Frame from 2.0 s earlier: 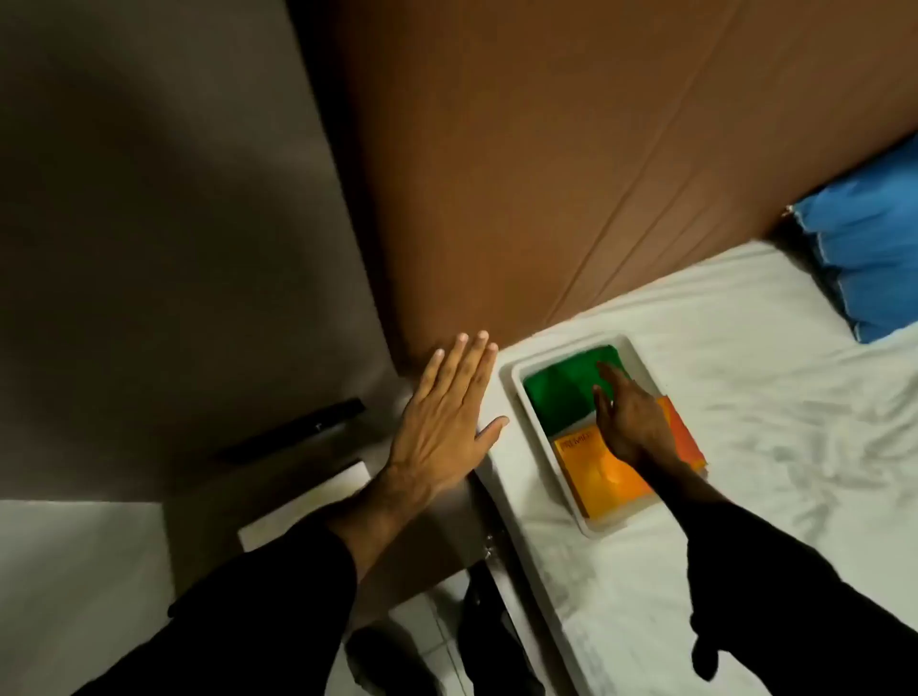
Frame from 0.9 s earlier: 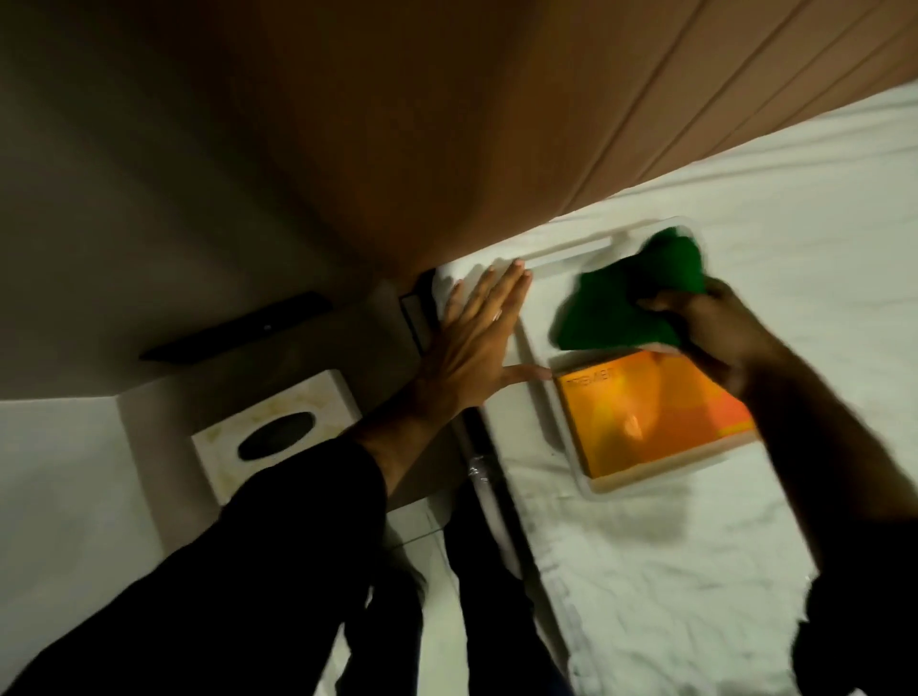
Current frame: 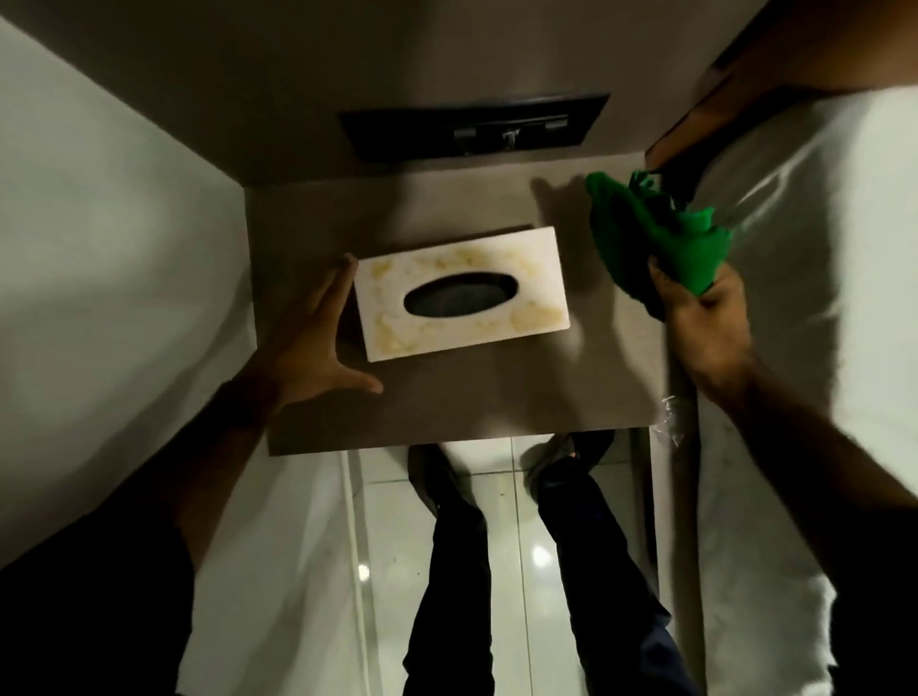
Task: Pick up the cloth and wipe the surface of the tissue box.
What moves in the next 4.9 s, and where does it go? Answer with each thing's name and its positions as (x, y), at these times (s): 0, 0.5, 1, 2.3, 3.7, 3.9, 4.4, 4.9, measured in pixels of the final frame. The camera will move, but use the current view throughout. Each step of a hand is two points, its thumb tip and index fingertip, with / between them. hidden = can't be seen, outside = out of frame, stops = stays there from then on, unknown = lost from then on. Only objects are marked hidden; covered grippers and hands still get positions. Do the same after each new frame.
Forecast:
green cloth: (653, 241) (550, 260) (536, 247) (396, 314) (633, 318) (665, 330) (861, 308) outside
left hand: (385, 389)/(348, 255) (381, 368)/(352, 246) (382, 368)/(358, 251) (386, 363)/(353, 253) (381, 364)/(350, 253) (384, 364)/(351, 251) (660, 241)/(644, 250) outside
right hand: (653, 265)/(644, 281) (551, 309)/(545, 260) (526, 298)/(553, 233) (414, 398)/(376, 344) (624, 323)/(626, 327) (675, 325)/(657, 327) outside/(895, 276) outside

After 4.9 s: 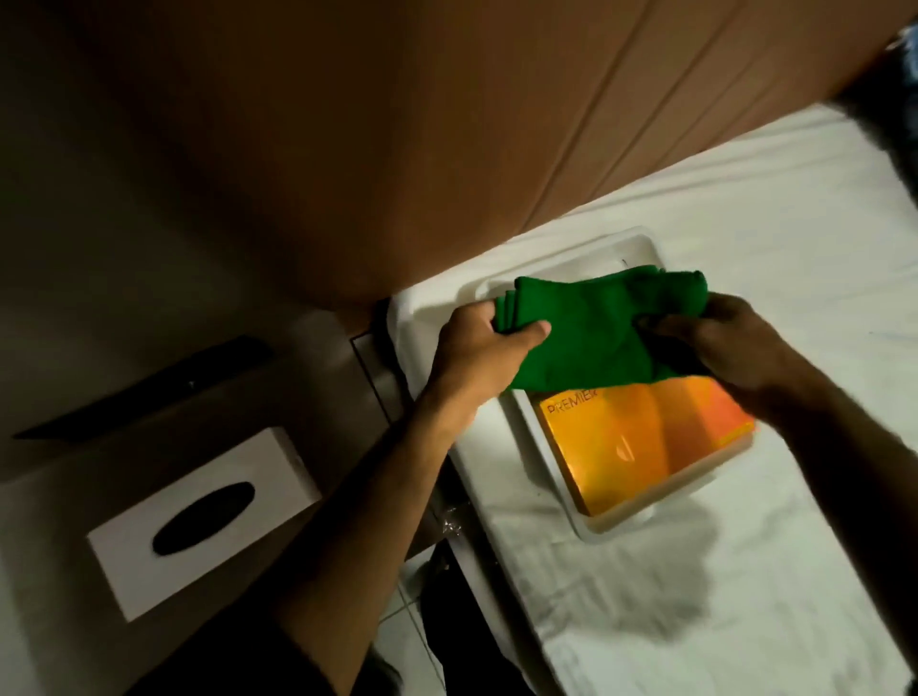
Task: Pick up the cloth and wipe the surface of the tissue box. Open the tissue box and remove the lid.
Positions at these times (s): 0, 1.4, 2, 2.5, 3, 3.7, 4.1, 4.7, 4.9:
white tissue box lid: (204, 519) (196, 523) (178, 511) (190, 489) (191, 480) (196, 478) (192, 485) (184, 495) (161, 548)
left hand: (548, 324)/(537, 322) (100, 565)/(120, 573) (102, 536)/(117, 556) (102, 513)/(120, 536) (100, 513)/(115, 521) (93, 514)/(106, 523) unknown
right hand: (646, 326)/(636, 311) (296, 470)/(302, 468) (266, 460)/(277, 481) (290, 445)/(285, 457) (277, 430)/(279, 443) (279, 424)/(291, 427) unknown

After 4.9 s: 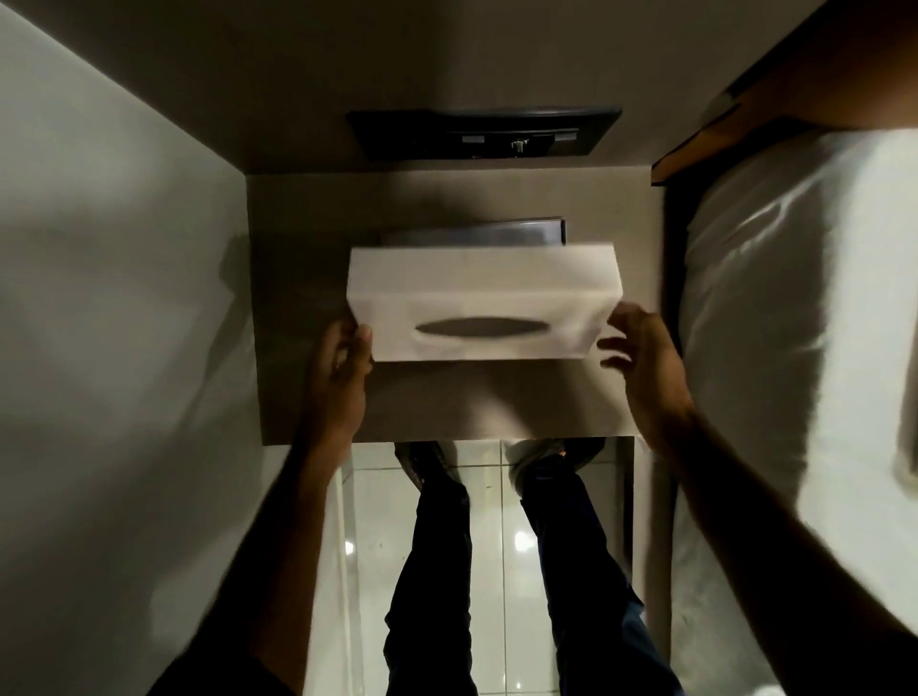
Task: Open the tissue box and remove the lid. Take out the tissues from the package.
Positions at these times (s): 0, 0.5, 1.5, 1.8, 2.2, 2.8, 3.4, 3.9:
white tissue box lid: (483, 307) (483, 399) (527, 378) stops
left hand: (364, 327)/(368, 323) (384, 425)/(383, 409) (641, 389)/(612, 306) outside outside outside outside outside
right hand: (628, 307)/(593, 307) (595, 405)/(586, 407) outside outside outside outside outside unknown

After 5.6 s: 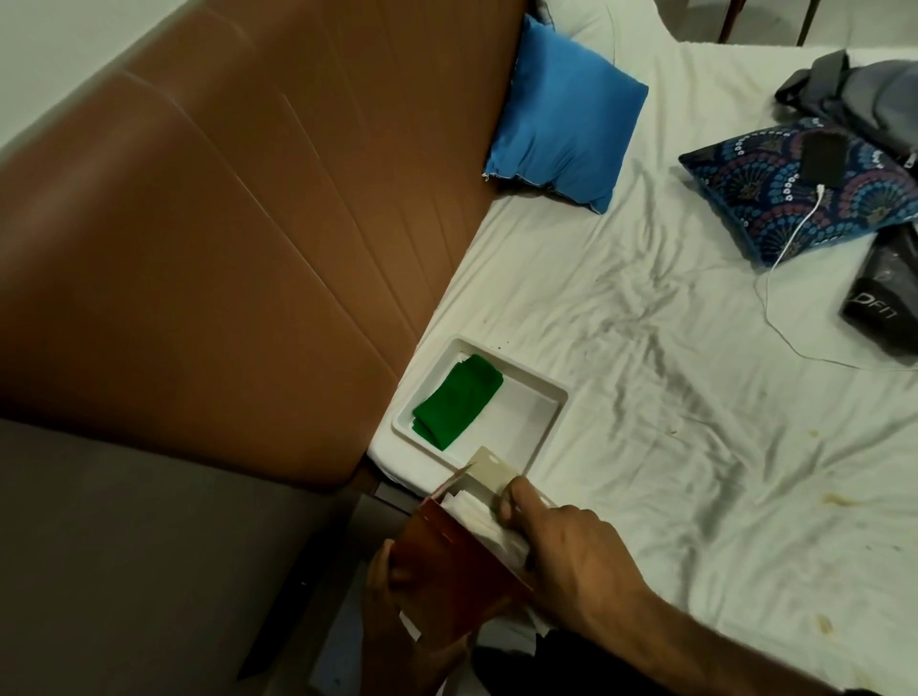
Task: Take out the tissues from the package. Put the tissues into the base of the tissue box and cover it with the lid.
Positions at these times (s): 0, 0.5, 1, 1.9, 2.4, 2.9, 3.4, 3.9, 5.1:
orange tissue package: (452, 570) (461, 575) (462, 554) (507, 433) (516, 393) (529, 389) (529, 389) hidden hidden
stack of white tissues: (485, 527) (500, 548) (530, 514) (624, 357) (544, 383) (395, 590) outside (329, 659) (323, 654)
right hand: (496, 554)/(499, 507) (504, 551)/(502, 545) (528, 508)/(509, 497) (696, 358)/(682, 350) (618, 367)/(593, 366) (473, 510)/(450, 524) (385, 639)/(375, 622) (371, 612)/(367, 596) (363, 600)/(371, 577)

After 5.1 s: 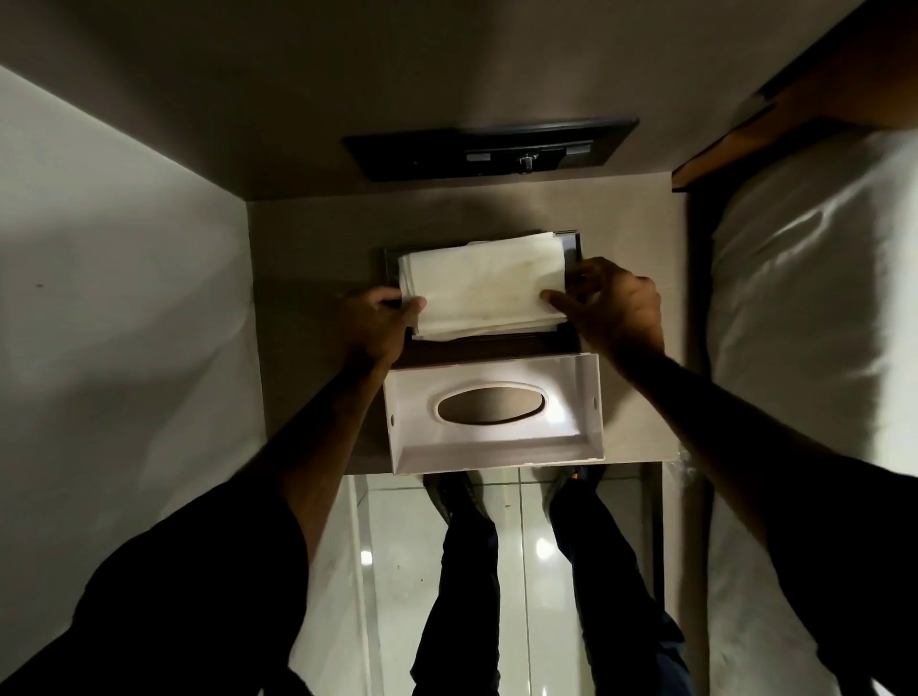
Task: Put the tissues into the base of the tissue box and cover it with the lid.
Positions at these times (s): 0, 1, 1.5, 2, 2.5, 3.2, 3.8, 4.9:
white tissue box lid: (492, 410) (495, 422) (492, 360) (487, 286) stops
left hand: (423, 299)/(405, 297) (376, 450)/(374, 438) (338, 346)/(360, 345) (374, 273)/(400, 295) (381, 272)/(373, 277) (386, 266)/(377, 274) (382, 295)/(385, 294) (384, 296)/(383, 294)
right hand: (545, 286)/(570, 276) (663, 434)/(625, 407) (630, 372)/(620, 325) (601, 280)/(589, 259) (594, 285)/(586, 269) (592, 284)/(585, 270) (487, 285)/(501, 270) (511, 262)/(515, 261)

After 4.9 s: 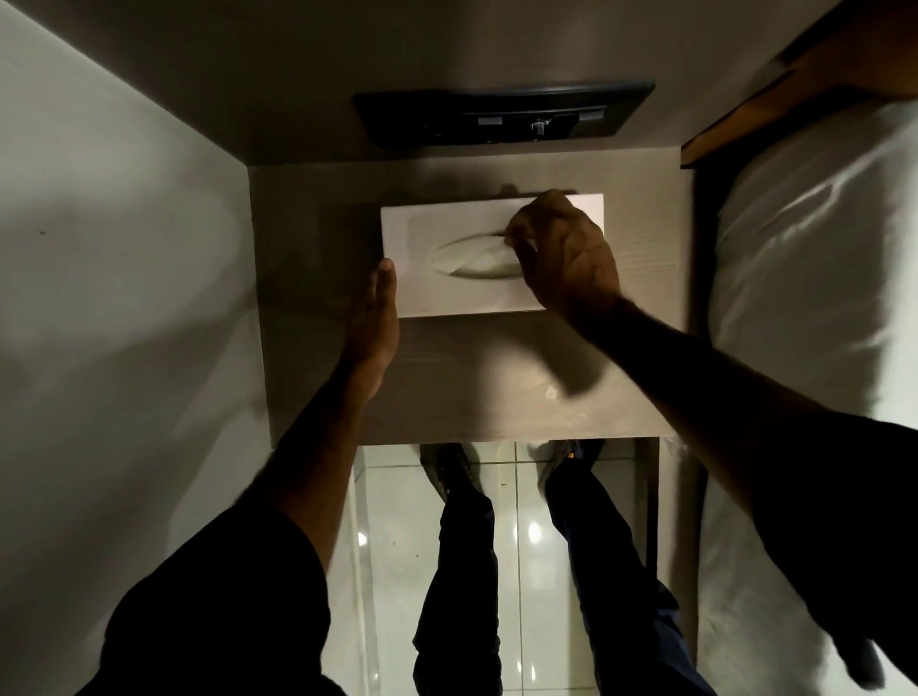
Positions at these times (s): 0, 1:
left hand: (386, 262)/(384, 262) (390, 280)/(373, 276)
right hand: (517, 228)/(520, 229) (566, 282)/(567, 251)

